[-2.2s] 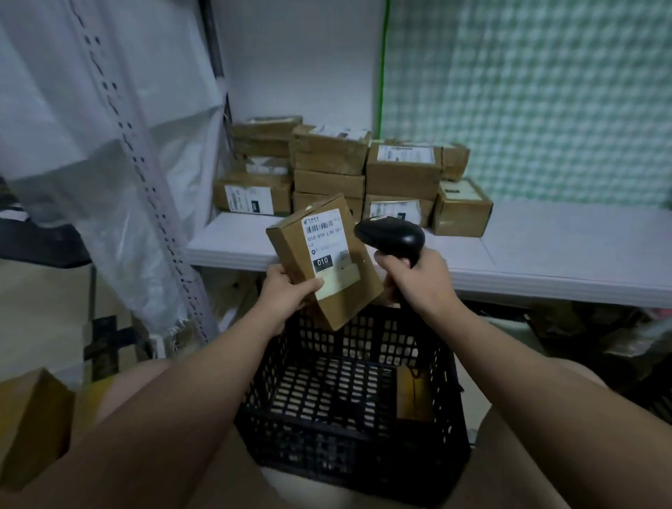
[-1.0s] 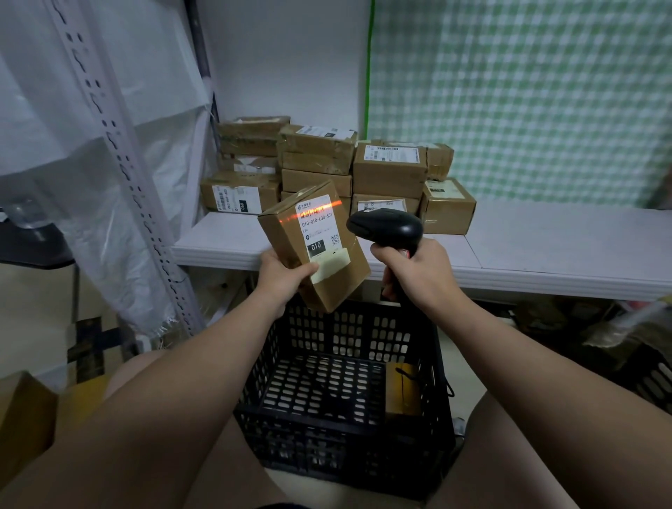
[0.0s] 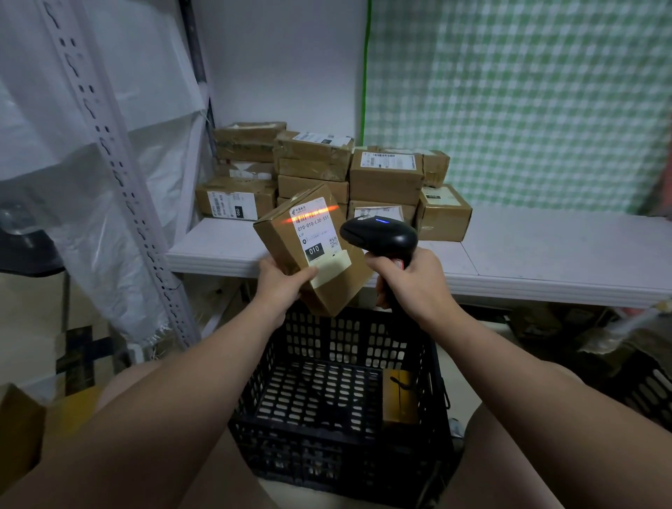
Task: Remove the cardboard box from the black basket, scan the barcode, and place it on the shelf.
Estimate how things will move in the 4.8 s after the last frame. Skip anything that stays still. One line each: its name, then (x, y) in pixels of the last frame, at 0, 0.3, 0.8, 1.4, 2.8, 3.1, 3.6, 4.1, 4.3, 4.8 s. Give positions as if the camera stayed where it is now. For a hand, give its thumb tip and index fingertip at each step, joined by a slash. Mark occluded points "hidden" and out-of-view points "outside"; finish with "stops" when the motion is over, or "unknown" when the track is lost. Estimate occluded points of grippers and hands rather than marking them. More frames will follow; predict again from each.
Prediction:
black handheld barcode scanner: (384, 241) (383, 198) (394, 107) (387, 73) (386, 232) (417, 318) (428, 342) (426, 338) (411, 321) (404, 240)
flat cardboard box with pale yellow sticker: (313, 250) (320, 200) (326, 79) (332, 65) (332, 131) stops
small cardboard box with yellow tape: (399, 397) (399, 397) (399, 397) (399, 397) (399, 397) (399, 397) (399, 395) (381, 383) (365, 365) (351, 283)
left hand: (317, 268)/(291, 255) (325, 216)/(290, 205) (321, 93)/(269, 90) (290, 69)/(288, 73) (329, 235)/(329, 234) (364, 331)/(366, 333) (400, 401)/(390, 390) (398, 389)/(364, 369) (375, 366)/(346, 354) (346, 314)/(326, 257)
right hand: (368, 255)/(374, 267) (365, 210)/(369, 217) (366, 102)/(370, 100) (364, 67)/(370, 72) (369, 244)/(376, 247) (407, 330)/(411, 324) (419, 350)/(422, 348) (414, 343)/(419, 339) (401, 329)/(406, 325) (385, 241)/(386, 248)

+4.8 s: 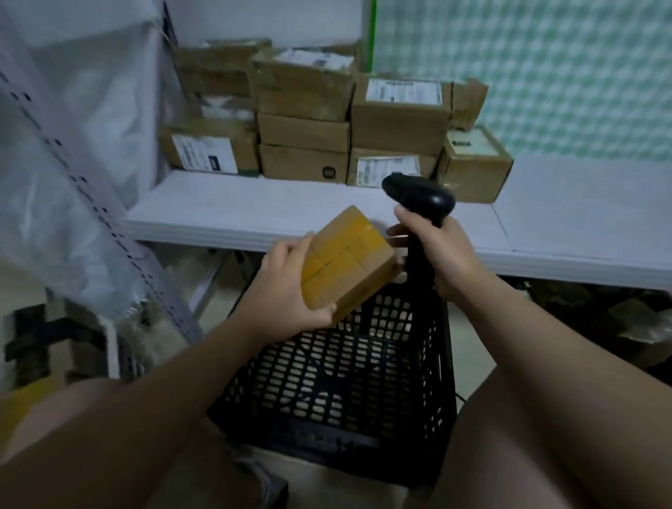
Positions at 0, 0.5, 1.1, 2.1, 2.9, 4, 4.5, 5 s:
black handheld barcode scanner: (421, 208) (447, 201) (424, 202) (417, 188) (414, 193) (595, 121) (553, 115) (515, 138)
small cardboard box with yellow tape: (346, 263) (355, 204) (351, 212) (334, 188) (333, 186) (491, 135) (471, 143) (482, 135)
left hand: (338, 307)/(314, 229) (358, 234)/(359, 191) (334, 194)/(311, 182) (343, 207)/(293, 160) (344, 205)/(294, 160) (441, 106)/(431, 101) (421, 125)/(424, 95) (412, 154)/(413, 125)
right hand: (394, 209)/(394, 217) (422, 198)/(425, 196) (402, 196)/(402, 196) (393, 201)/(397, 218) (390, 208)/(396, 225) (550, 111)/(558, 107) (528, 99)/(526, 118) (483, 152)/(491, 156)

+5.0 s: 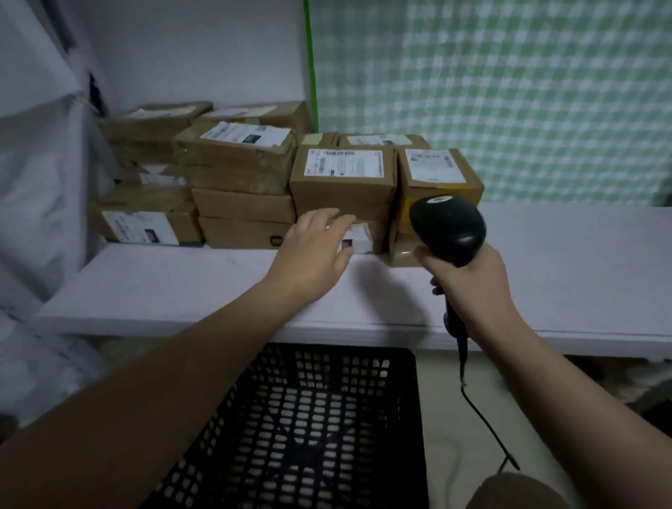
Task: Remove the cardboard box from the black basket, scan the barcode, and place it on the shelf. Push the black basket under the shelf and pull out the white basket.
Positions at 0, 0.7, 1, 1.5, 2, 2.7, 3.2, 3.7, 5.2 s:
black handheld barcode scanner: (449, 236) outside outside (455, 477) (419, 465) (467, 428) (327, 437) outside outside
black plastic basket: (299, 436) outside outside (385, 471) (431, 470) (501, 401) (455, 441) stops
left hand: (349, 244)/(350, 210) outside outside (359, 490)/(343, 475) (313, 485)/(282, 461) (413, 396)/(403, 380) (274, 488)/(268, 462) outside outside
right hand: (418, 250)/(428, 253) outside outside (470, 502)/(470, 477) (420, 491)/(425, 468) (473, 450)/(474, 435) (320, 467)/(326, 450) outside outside

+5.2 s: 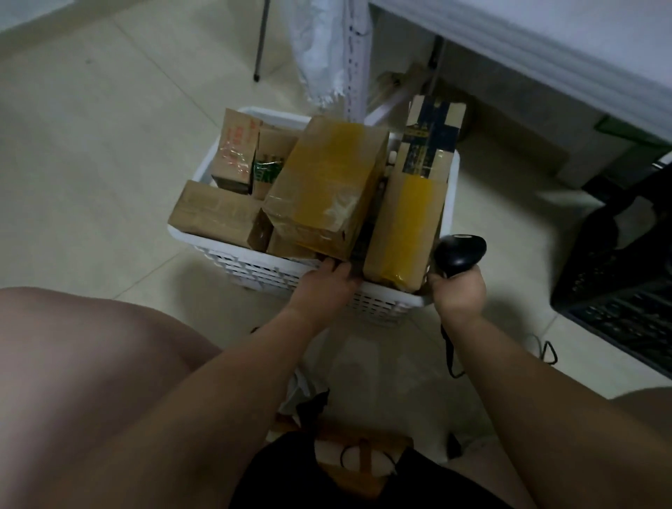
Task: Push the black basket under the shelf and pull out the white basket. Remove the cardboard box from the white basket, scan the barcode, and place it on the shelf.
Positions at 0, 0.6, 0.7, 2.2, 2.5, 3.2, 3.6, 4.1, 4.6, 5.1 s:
black handheld barcode scanner: (458, 257) (578, 313) (586, 313) (630, 149) (664, 164) outside outside outside outside outside
white plastic basket: (315, 231) (431, 239) (434, 237) (443, 219) stops
cardboard box with yellow tape and 15H label: (328, 185) (328, 185) (328, 185) (501, 203) (498, 199) outside outside outside outside outside
left hand: (343, 286)/(353, 270) (450, 293)/(469, 279) (454, 289)/(469, 278) (539, 234)/(525, 151) (528, 235)/(516, 149) (544, 32)/(579, 24) (619, 14)/outside outside outside outside
right hand: (434, 270)/(451, 265) (543, 321)/(567, 320) (553, 325)/(568, 322) (590, 169)/(599, 166) (614, 186)/(625, 182) (670, 67)/outside outside outside outside outside

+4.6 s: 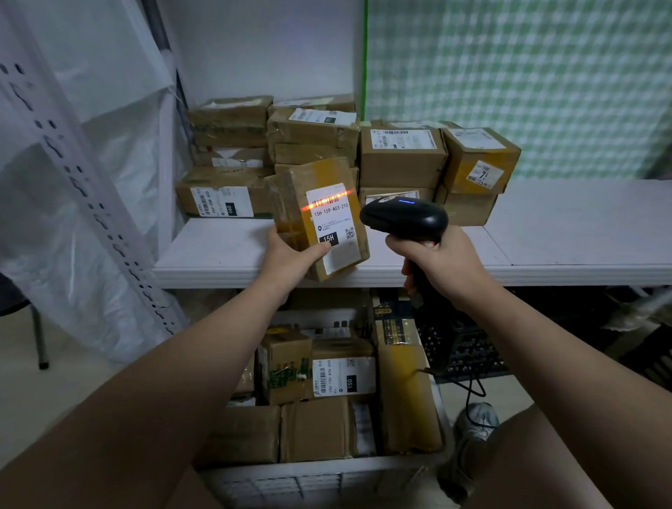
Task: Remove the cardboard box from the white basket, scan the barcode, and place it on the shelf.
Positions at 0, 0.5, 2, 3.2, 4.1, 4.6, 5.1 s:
black handheld barcode scanner: (410, 225) (389, 212) (292, 153) (369, 312) (352, 287) (394, 245) (396, 249)
cardboard box with yellow tape and 15H label: (320, 218) (322, 215) (223, 154) stops
cardboard box with green tape marked 3-3-1: (286, 365) (286, 365) hidden (284, 352) (273, 339) (294, 229) (320, 225)
left hand: (327, 240)/(286, 222) (328, 235)/(281, 215) (254, 155)/(241, 128) (315, 351)/(282, 325) (276, 325)/(252, 308) (312, 271)/(302, 237) (354, 256)/(345, 221)
right hand: (387, 238)/(394, 237) (369, 227)/(372, 224) (278, 162)/(286, 165) (355, 324)/(365, 326) (333, 296)/(341, 302) (376, 242)/(374, 237) (379, 245)/(375, 250)

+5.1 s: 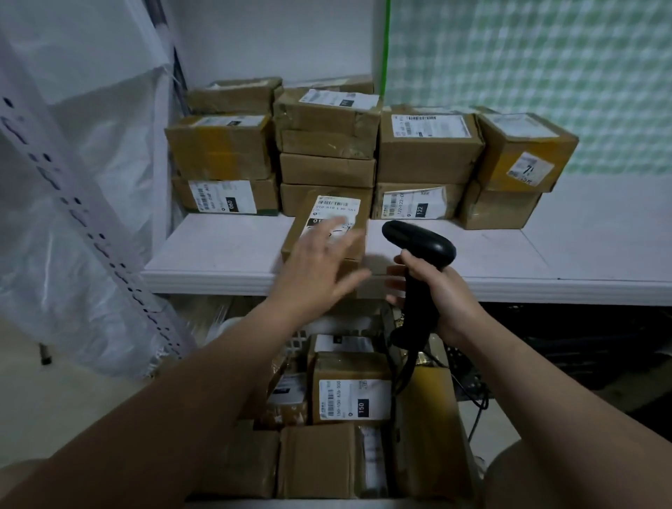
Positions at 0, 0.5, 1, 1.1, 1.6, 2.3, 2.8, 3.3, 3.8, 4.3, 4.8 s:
black handheld barcode scanner: (419, 259) (399, 254) (427, 229) (428, 230) (428, 233) (444, 139) (540, 69) outside (488, 53) (481, 21) (408, 254)
cardboard box with green tape marked 3-3-1: (328, 229) (338, 241) (327, 210) (328, 211) (327, 209) (322, 158) (423, 22) (438, 3) (425, 60) (426, 51) (423, 80)
left hand: (368, 266)/(358, 224) (317, 246)/(307, 246) (330, 258)/(279, 203) (331, 259)/(282, 203) (331, 255)/(282, 202) (325, 211)/(256, 162) (459, 64)/(380, 82) (393, 12)/outside (404, 58)/(402, 47) (404, 56)/(401, 48) (345, 247)/(346, 236)
right hand: (399, 254)/(393, 258) (377, 254)/(372, 258) (403, 243)/(405, 252) (403, 247)/(406, 251) (405, 252)/(405, 246) (406, 159)/(417, 173) (474, 45)/(468, 58) outside (465, 46)/(463, 55) (452, 24)/(457, 37) (390, 270)/(394, 276)

